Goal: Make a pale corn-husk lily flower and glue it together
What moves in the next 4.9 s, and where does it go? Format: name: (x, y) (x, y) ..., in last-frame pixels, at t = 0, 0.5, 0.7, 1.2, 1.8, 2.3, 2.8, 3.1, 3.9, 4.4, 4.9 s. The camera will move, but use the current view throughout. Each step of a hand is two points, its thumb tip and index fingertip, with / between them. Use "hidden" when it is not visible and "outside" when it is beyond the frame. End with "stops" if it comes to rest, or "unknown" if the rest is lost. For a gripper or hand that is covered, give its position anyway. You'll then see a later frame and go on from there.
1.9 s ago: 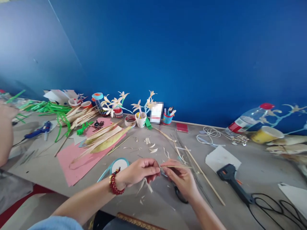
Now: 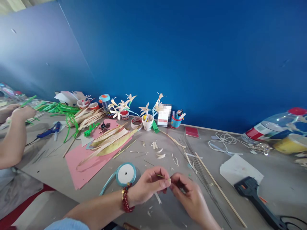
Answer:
narrow pale corn-husk strip: (168, 179) (169, 181) (167, 179) (168, 179) (167, 178) (168, 166) (168, 165) (165, 166) (165, 167) (167, 169) (168, 171)
left hand: (170, 182)/(166, 182) (168, 184)/(166, 183) (164, 181)/(166, 182) (166, 178)/(165, 178) (170, 182)/(166, 178) (169, 176)/(165, 176) (169, 176)/(166, 177) (169, 176)/(166, 179) stops
right hand: (169, 182)/(172, 191) (171, 182)/(171, 188) (169, 180)/(170, 185) (173, 181)/(171, 187) (174, 180)/(168, 181) (175, 181)/(169, 182) (174, 179)/(169, 179) (173, 178)/(169, 179) (174, 180)/(172, 184) stops

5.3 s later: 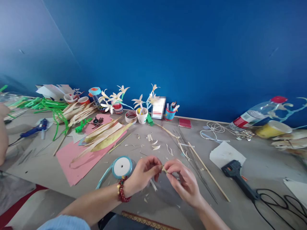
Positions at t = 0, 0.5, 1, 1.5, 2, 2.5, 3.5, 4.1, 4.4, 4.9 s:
narrow pale corn-husk strip: (164, 168) (162, 164) (162, 165) (162, 164) (163, 164) (164, 167) (163, 166) (166, 168) (164, 167) (163, 143)
left hand: (163, 164)/(160, 169) (162, 163)/(160, 166) (158, 159)/(159, 160) (156, 158)/(157, 159) (155, 161)/(160, 160) (158, 164)/(161, 167) (159, 164)/(160, 167) (162, 169)/(166, 171) (161, 167)/(163, 170) (145, 151)/(147, 152)
right hand: (170, 174)/(169, 176) (167, 168)/(165, 169) (172, 167)/(170, 171) (172, 167)/(170, 173) (171, 166)/(172, 174) (171, 166)/(172, 173) (168, 169)/(168, 174) (169, 169)/(171, 178) (167, 169)/(167, 175) (156, 163)/(155, 161)

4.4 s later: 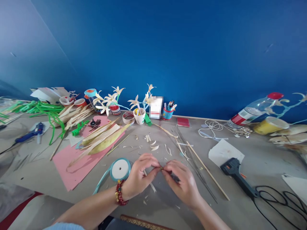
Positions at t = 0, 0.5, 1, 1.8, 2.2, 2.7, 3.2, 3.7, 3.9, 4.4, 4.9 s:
narrow pale corn-husk strip: (162, 168) (160, 144) (193, 210) (186, 198) (173, 198) (171, 191) (171, 182) (165, 151) (164, 148) (164, 151) (164, 147)
short thin wire: (140, 155) (140, 155) (143, 152) (148, 147) (155, 153) (158, 153) (162, 153) (178, 159) (158, 165) stops
left hand: (159, 169)/(161, 171) (142, 153)/(144, 153) (169, 220)/(170, 214) (165, 200)/(174, 203) (169, 197)/(171, 201) (164, 189)/(167, 194) (163, 181)/(165, 183) (155, 159)/(155, 159) (154, 157)/(154, 158) (156, 159)/(156, 160) (155, 160)/(155, 162)
right hand: (165, 170)/(165, 176) (155, 164)/(153, 162) (141, 158)/(140, 152) (151, 156)/(151, 158) (157, 159)/(160, 159) (163, 171)/(161, 174) (169, 159)/(168, 162) (182, 168)/(184, 168) (161, 173)/(161, 177) (159, 174)/(159, 175) (156, 173)/(159, 174)

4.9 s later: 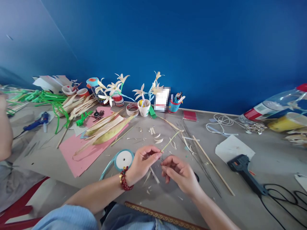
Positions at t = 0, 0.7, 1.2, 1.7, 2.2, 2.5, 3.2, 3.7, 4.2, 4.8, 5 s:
narrow pale corn-husk strip: (170, 141) (165, 140) (175, 148) (183, 160) (181, 169) (170, 183) (162, 184) (162, 178) (161, 177) (161, 179) (162, 179)
short thin wire: (162, 160) (162, 160) (164, 166) (165, 163) (166, 163) (168, 158) (169, 165) hidden hidden hidden hidden
left hand: (160, 154)/(160, 156) (163, 155)/(162, 159) (166, 161)/(165, 167) (165, 161)/(164, 166) (165, 161)/(163, 167) (167, 163)/(164, 169) (169, 168)/(165, 172) (169, 167)/(167, 170) (170, 169)/(166, 173) (170, 171)/(167, 175) (171, 171)/(167, 175)
right hand: (161, 166)/(164, 168) (161, 166)/(165, 169) (170, 159)/(169, 161) (170, 161)/(167, 162) (173, 163)/(168, 165) (170, 163)/(171, 164) (171, 168)/(171, 169) (173, 163)/(174, 166) (174, 166)/(174, 167) (172, 170)/(173, 170) (172, 168)/(174, 170)

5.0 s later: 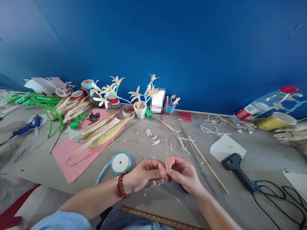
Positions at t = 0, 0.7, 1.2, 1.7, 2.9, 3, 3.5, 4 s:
narrow pale corn-husk strip: (158, 181) (163, 169) (164, 168) (164, 168) (164, 167) (164, 167) (164, 164) (163, 168)
left hand: (166, 172)/(163, 176) (165, 168)/(164, 170) (164, 166)/(163, 171) (163, 165)/(163, 170) (162, 162)/(159, 170) (163, 162)/(159, 171) (163, 162)/(163, 170) (162, 164)/(162, 167)
right hand: (167, 169)/(169, 171) (166, 164)/(169, 168) (166, 164)/(168, 168) (167, 163)/(168, 166) (166, 163)/(167, 166) (166, 164)/(167, 167) (165, 161)/(166, 165) (167, 162)/(169, 165)

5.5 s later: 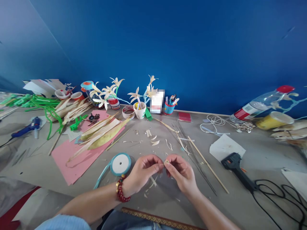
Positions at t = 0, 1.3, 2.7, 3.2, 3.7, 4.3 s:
narrow pale corn-husk strip: (164, 164) (156, 175) (155, 170) (154, 171) (160, 160) (161, 163)
black hot glue gun: (236, 167) (236, 167) (247, 167) (243, 169) (283, 182) (182, 187)
left hand: (164, 164)/(162, 168) (164, 168)/(162, 172) (160, 163)/(158, 167) (160, 163)/(158, 167) (160, 160)/(157, 164) (157, 164)/(157, 167)
right hand: (167, 162)/(167, 165) (166, 168)/(168, 172) (246, 174)/(245, 168) (244, 177)/(244, 172) (254, 177)/(247, 179) (180, 188)/(179, 183)

